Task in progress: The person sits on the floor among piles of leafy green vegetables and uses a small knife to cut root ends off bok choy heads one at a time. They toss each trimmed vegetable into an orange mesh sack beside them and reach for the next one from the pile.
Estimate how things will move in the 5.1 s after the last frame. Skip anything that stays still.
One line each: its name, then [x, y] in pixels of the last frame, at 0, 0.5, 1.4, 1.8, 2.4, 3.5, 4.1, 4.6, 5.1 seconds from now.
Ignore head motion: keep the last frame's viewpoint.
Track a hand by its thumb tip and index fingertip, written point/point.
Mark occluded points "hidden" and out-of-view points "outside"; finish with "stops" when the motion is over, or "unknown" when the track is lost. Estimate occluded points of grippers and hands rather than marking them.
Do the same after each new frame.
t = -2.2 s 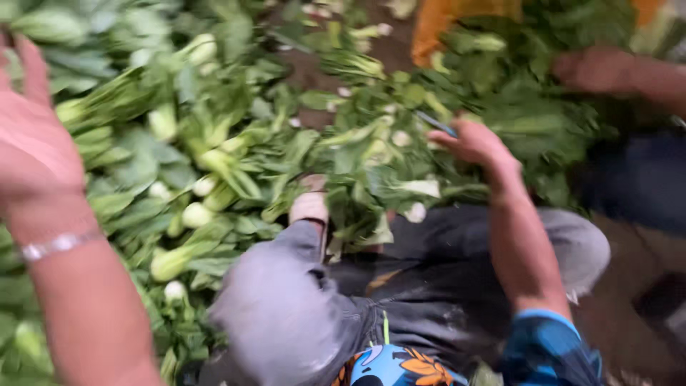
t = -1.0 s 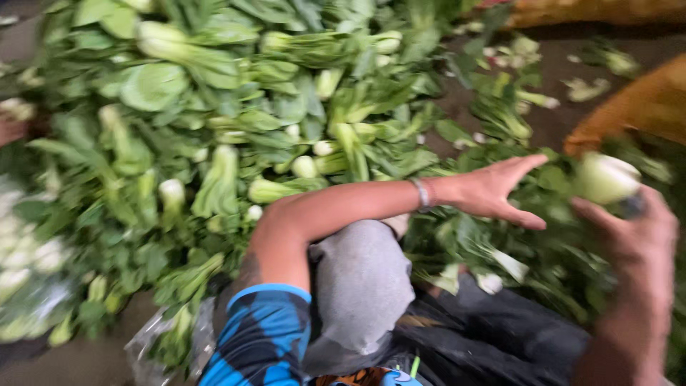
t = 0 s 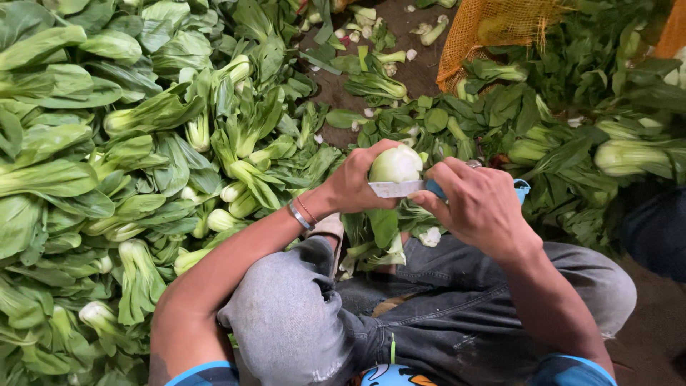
small knife with blue handle: [418, 189] [437, 174] [480, 140] [467, 146] [501, 153] [436, 177] [423, 187] [464, 143] [451, 174]
bok choy head: [394, 174] [393, 183] [367, 169] hidden hidden hidden hidden hidden hidden
slender bok choy head: hidden hidden hidden hidden hidden [358, 112] [401, 169] [399, 192] [395, 165]
left hand: [400, 198]/[405, 151] [401, 208]/[410, 168] [362, 149]/[367, 135] outside [372, 242]/[383, 189] [375, 109]/[379, 96] [407, 195]/[414, 153] [402, 217]/[418, 182] [405, 192]/[407, 167]
right hand: [414, 198]/[439, 182] [431, 182]/[455, 177] [454, 145]/[455, 127] [447, 149]/[444, 143] [475, 157]/[508, 159] [423, 201]/[423, 164] [423, 198]/[439, 180] [461, 151]/[479, 150] [411, 193]/[419, 156]

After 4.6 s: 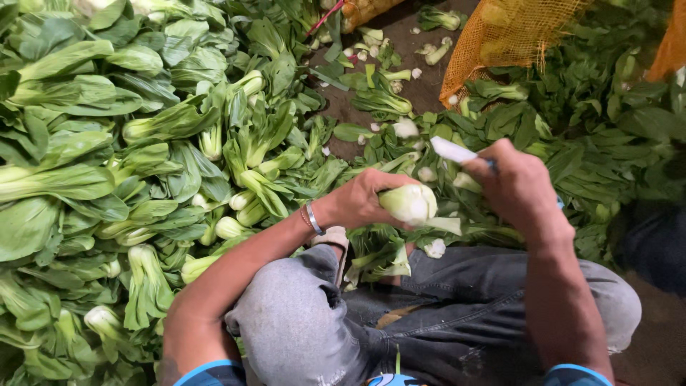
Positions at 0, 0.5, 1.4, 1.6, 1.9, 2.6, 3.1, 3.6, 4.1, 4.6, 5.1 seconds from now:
small knife with blue handle: [469, 158] [458, 187] [449, 173] [454, 180] [466, 169] [418, 206] [478, 161] [490, 168] [500, 174] [509, 179] [513, 157]
slender bok choy head: [407, 204] [404, 178] [408, 171] [408, 179] [389, 166] [400, 192] [383, 152] [216, 269] hidden hidden hidden
left hand: [410, 228]/[426, 194] [412, 204]/[415, 180] [411, 224]/[405, 155] [413, 221]/[406, 158] [405, 186]/[397, 164] [411, 213]/[411, 195] [395, 174]/[390, 147] [216, 258]/[242, 255] [173, 225]/[172, 218] [385, 136]/[377, 119] [405, 223]/[408, 197]
right hand: [467, 166]/[484, 165] [419, 204]/[427, 169] [411, 184]/[431, 166] [416, 194]/[429, 173] [441, 194]/[462, 159] [408, 214]/[431, 201] [480, 185]/[483, 169] [471, 188]/[474, 183] [469, 186]/[476, 180] [503, 184]/[518, 179] [509, 153]/[517, 153]

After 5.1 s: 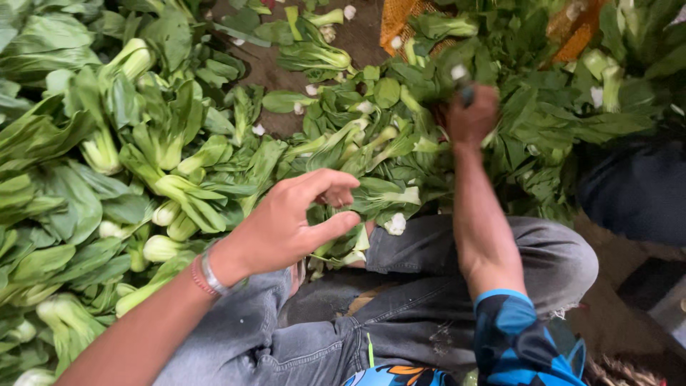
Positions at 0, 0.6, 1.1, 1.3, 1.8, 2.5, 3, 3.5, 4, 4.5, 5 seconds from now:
small knife with blue handle: [466, 94] [511, 100] [461, 82] [399, 133] [421, 121] [379, 191] [395, 179] [387, 177] [431, 124] [425, 126] [464, 121]
plump bok choy head: hidden [499, 91] [359, 91] [317, 106] [318, 123] [349, 164] [349, 171] [356, 181] [348, 166] [375, 166] [321, 130]
left hand: [354, 222]/[354, 186] [359, 212]/[362, 183] [373, 142]/[374, 95] [364, 148]/[316, 64] [355, 164]/[323, 85] [365, 201]/[359, 125] [357, 204]/[352, 128] [361, 212]/[363, 147] [360, 215]/[353, 121] [383, 194]/[375, 136] [332, 138]/[299, 91]
right hand: [462, 90]/[470, 89] [491, 104]/[522, 95] [434, 101]/[416, 101] [380, 143]/[371, 113] [436, 146]/[460, 127] [401, 203]/[405, 181] [411, 195]/[416, 171] [410, 192]/[416, 170] [446, 137]/[444, 128] [404, 168]/[398, 124] [438, 159]/[434, 113]

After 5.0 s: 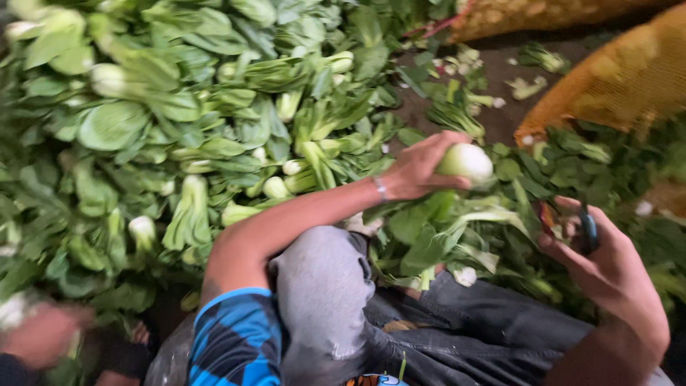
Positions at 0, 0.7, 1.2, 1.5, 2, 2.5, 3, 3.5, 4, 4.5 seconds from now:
small knife with blue handle: [586, 223] [623, 217] [493, 145] [471, 149] [513, 198] [549, 207] [528, 233] [575, 216] [553, 227] [542, 229]
small bok choy head: [457, 118] [457, 118] [457, 118] [455, 128] [464, 135] [530, 178] [534, 213] [528, 251] [537, 217] [519, 238]
left hand: [465, 181]/[458, 138] [288, 59]/[266, 39] [376, 289]/[385, 274] [387, 295]/[411, 297] [455, 191]/[456, 146] [506, 214]/[520, 182] [494, 240]/[512, 215] [481, 269]/[500, 249] [504, 229]/[511, 205] [502, 203]/[508, 199]
right hand: [546, 243]/[559, 206] [591, 212]/[604, 211] [497, 157]/[502, 153] [473, 150]/[476, 137] [492, 142]/[481, 163] [547, 216]/[559, 207] [525, 242]/[543, 224] [576, 219]/[573, 218] [500, 235]/[527, 209] [502, 249]/[516, 233]

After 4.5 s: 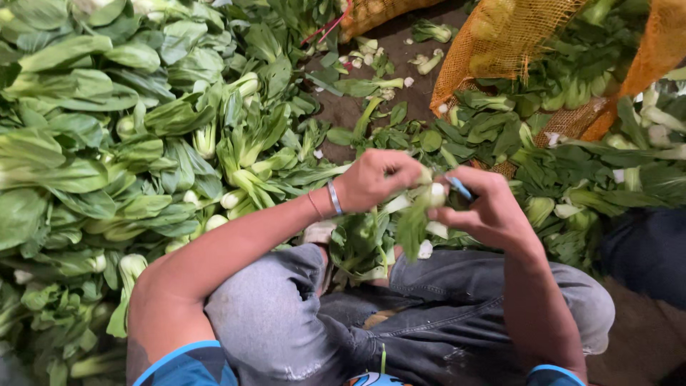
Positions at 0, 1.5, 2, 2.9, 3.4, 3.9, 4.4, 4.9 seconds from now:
small knife with blue handle: [458, 187] [572, 139] [498, 152] [466, 188] [447, 187] [437, 201] [434, 209] [461, 171]
large leafy bok choy head: hidden hidden [496, 140] [385, 131] [400, 152] [405, 182] [405, 201] [408, 237]
left hand: [417, 174]/[423, 169] [365, 298]/[382, 264] [383, 283]/[391, 253] [354, 109]/[393, 111] [408, 183]/[399, 135] [408, 220]/[409, 175] [401, 233]/[402, 197] [395, 270]/[424, 229]
right hand: [431, 215]/[439, 197] [564, 146]/[573, 146] [477, 151]/[512, 131] [461, 206]/[453, 178] [455, 198]/[469, 179] [444, 213]/[457, 193] [439, 224]/[449, 202] [458, 183]/[467, 172]

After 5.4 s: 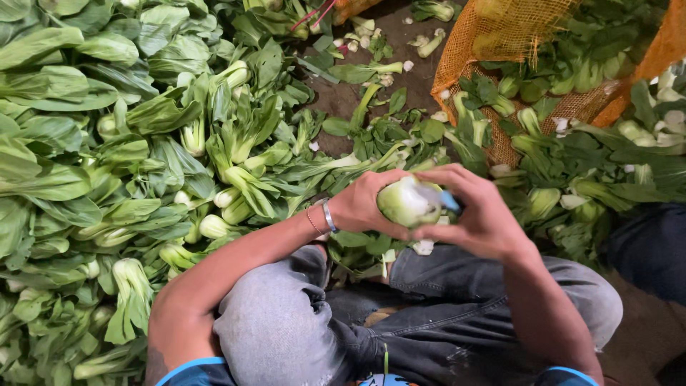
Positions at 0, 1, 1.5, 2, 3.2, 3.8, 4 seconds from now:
small knife with blue handle: [443, 199] [443, 165] [457, 150] [450, 164] [530, 169] [445, 162] [431, 180]
large leafy bok choy head: [407, 202] [414, 181] [419, 168] hidden hidden hidden hidden
bok choy head: hidden hidden hidden hidden [523, 158] [391, 141] [382, 155]
left hand: [406, 236]/[416, 187] [408, 145]/[417, 146] [413, 190]/[418, 167] [71, 28]/[93, 17] [379, 258]/[390, 223] [409, 169]/[395, 120] [399, 181]/[385, 135]
right hand: [421, 231]/[425, 183] [405, 184]/[418, 152] [438, 143]/[443, 136] [428, 166]/[429, 162] [498, 167]/[522, 164] [426, 183]/[442, 146] [432, 191]/[448, 174]

